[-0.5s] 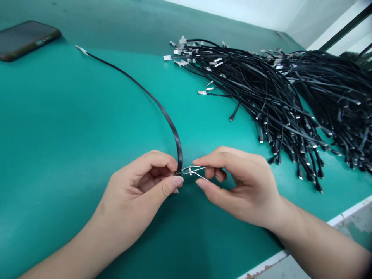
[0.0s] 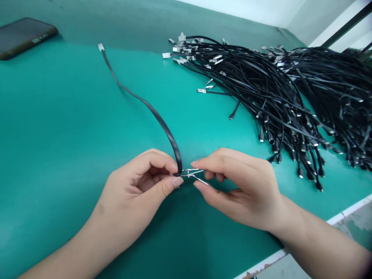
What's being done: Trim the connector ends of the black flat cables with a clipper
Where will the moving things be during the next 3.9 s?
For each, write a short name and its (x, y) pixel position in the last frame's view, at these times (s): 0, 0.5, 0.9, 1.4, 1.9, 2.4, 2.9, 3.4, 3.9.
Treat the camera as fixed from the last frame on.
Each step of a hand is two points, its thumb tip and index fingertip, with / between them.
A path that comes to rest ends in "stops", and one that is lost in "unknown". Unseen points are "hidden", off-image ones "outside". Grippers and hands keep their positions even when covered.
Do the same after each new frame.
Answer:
metal nail clipper: (194, 174) (195, 174) (195, 174) (195, 176) (197, 176) (198, 178) (199, 174) (199, 183) (196, 189)
left hand: (179, 175)/(177, 175) (181, 176)/(177, 177) (179, 176)/(177, 177) (181, 175)/(179, 177) (181, 177)/(181, 180) (182, 178)/(182, 181) (182, 178)/(179, 183) (181, 172)/(175, 171) (188, 182)/(177, 182)
right hand: (197, 182)/(193, 175) (200, 181)/(194, 176) (200, 182)/(193, 179) (199, 183)/(193, 180) (198, 186)/(194, 179) (199, 184)/(195, 180) (203, 177)/(198, 174) (201, 186)/(185, 168) (198, 194)/(182, 183)

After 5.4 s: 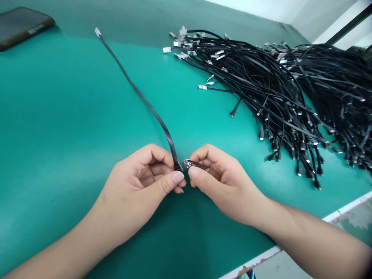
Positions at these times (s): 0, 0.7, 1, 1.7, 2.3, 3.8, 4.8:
black flat cable: (143, 98) (142, 100) (143, 100) (145, 101) (148, 101) (137, 78) hidden
metal nail clipper: (195, 165) (194, 167) (195, 168) (195, 167) (195, 169) (197, 147) (204, 154)
left hand: (185, 173)/(176, 173) (185, 172)/(176, 172) (186, 173)/(176, 174) (184, 175)/(177, 174) (186, 176)/(180, 176) (184, 165)/(170, 168) (294, 179)/(265, 151)
right hand: (187, 172)/(189, 171) (183, 175)/(191, 176) (183, 175)/(193, 176) (193, 173)/(194, 175) (191, 174)/(192, 179) (191, 151)/(193, 154) (209, 151)/(204, 150)

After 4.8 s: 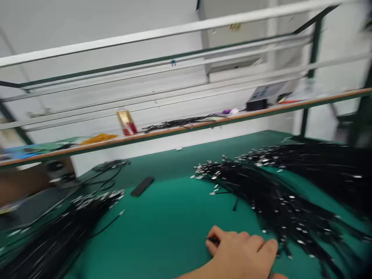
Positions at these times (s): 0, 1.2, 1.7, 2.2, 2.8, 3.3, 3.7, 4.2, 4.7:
black flat cable: hidden hidden hidden (147, 153) (176, 207) (181, 206) (183, 208) (181, 207) (183, 201)
metal nail clipper: (213, 241) (211, 255) (210, 255) (209, 239) (212, 223) (207, 239) (206, 251) (207, 246) (206, 247)
right hand: (214, 238)/(214, 239) (203, 256)/(208, 266) (201, 261)/(206, 266) (208, 230)/(211, 244) (210, 223)/(208, 227) (204, 247)/(203, 242) (205, 256)/(201, 259) (206, 252)/(202, 251) (203, 252)/(202, 250)

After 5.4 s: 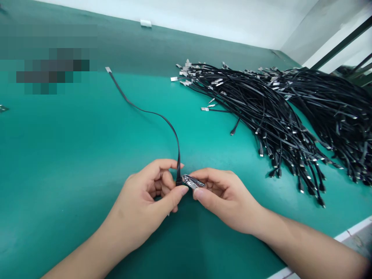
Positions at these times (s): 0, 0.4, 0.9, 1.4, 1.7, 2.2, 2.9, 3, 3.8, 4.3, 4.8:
metal nail clipper: (193, 183) (193, 183) (193, 182) (193, 181) (194, 182) (194, 181) (193, 181) (193, 181) (198, 165) (200, 169) (198, 176)
left hand: (186, 184)/(183, 172) (186, 184)/(183, 171) (186, 185)/(183, 170) (188, 186)/(185, 170) (188, 186)/(185, 171) (188, 186)/(184, 171) (188, 186)/(184, 171) (188, 186)/(184, 171) (187, 183)/(181, 172) (182, 181)/(178, 181) (183, 182)/(184, 180)
right hand: (191, 192)/(183, 186) (190, 190)/(181, 184) (193, 190)/(183, 178) (195, 189)/(182, 179) (194, 188)/(183, 180) (192, 187)/(182, 180) (192, 186)/(184, 185) (192, 186)/(184, 186) (199, 171)/(195, 172) (198, 176)/(193, 169) (196, 184)/(196, 168)

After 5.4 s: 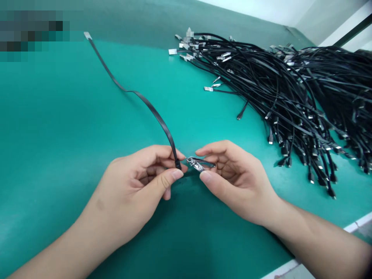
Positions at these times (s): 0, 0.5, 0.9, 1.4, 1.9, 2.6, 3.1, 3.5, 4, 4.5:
black flat cable: (143, 98) (153, 82) (159, 78) (161, 80) (164, 81) (170, 85) (170, 89) (171, 89) (171, 91) (162, 94)
metal nail clipper: (198, 164) (201, 161) (195, 165) (195, 166) (195, 168) (195, 170) (195, 171) (195, 172) (195, 173) (205, 167)
left hand: (182, 168)/(184, 163) (182, 169)/(187, 162) (182, 171)/(186, 170) (180, 170)/(185, 170) (176, 170)/(186, 167) (177, 170)/(189, 167) (177, 169)/(189, 166) (175, 170)/(187, 171) stops
right hand: (197, 174)/(197, 157) (202, 170)/(199, 164) (199, 173)/(194, 167) (200, 174)/(194, 169) (200, 176)/(195, 169) (200, 179)/(194, 177) (200, 177)/(195, 179) (199, 178)/(194, 181) (199, 179)/(194, 181) (205, 174)/(201, 173)

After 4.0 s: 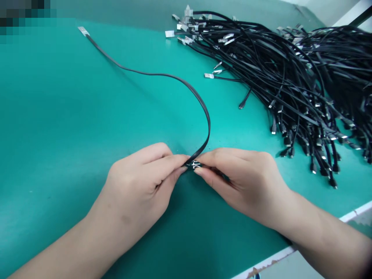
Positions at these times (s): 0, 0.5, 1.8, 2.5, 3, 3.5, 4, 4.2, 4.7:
black flat cable: (169, 76) (158, 78) (161, 78) (157, 80) (158, 78) (158, 77) (155, 87) (154, 88) (153, 93)
metal nail clipper: (196, 164) (206, 159) (197, 162) (197, 164) (199, 166) (205, 165) (205, 170) (205, 169) (205, 167)
left hand: (177, 163)/(188, 166) (181, 165)/(189, 165) (183, 166)/(192, 166) (188, 168)/(191, 173) (188, 169)/(192, 173) (186, 169)/(190, 175) stops
right hand: (199, 171)/(195, 173) (206, 166)/(202, 165) (203, 168)/(201, 172) (204, 169)/(202, 180) (202, 173)/(207, 182) (204, 168)/(203, 170) (201, 171)/(204, 177) (201, 169)/(203, 175) (200, 169)/(201, 173)

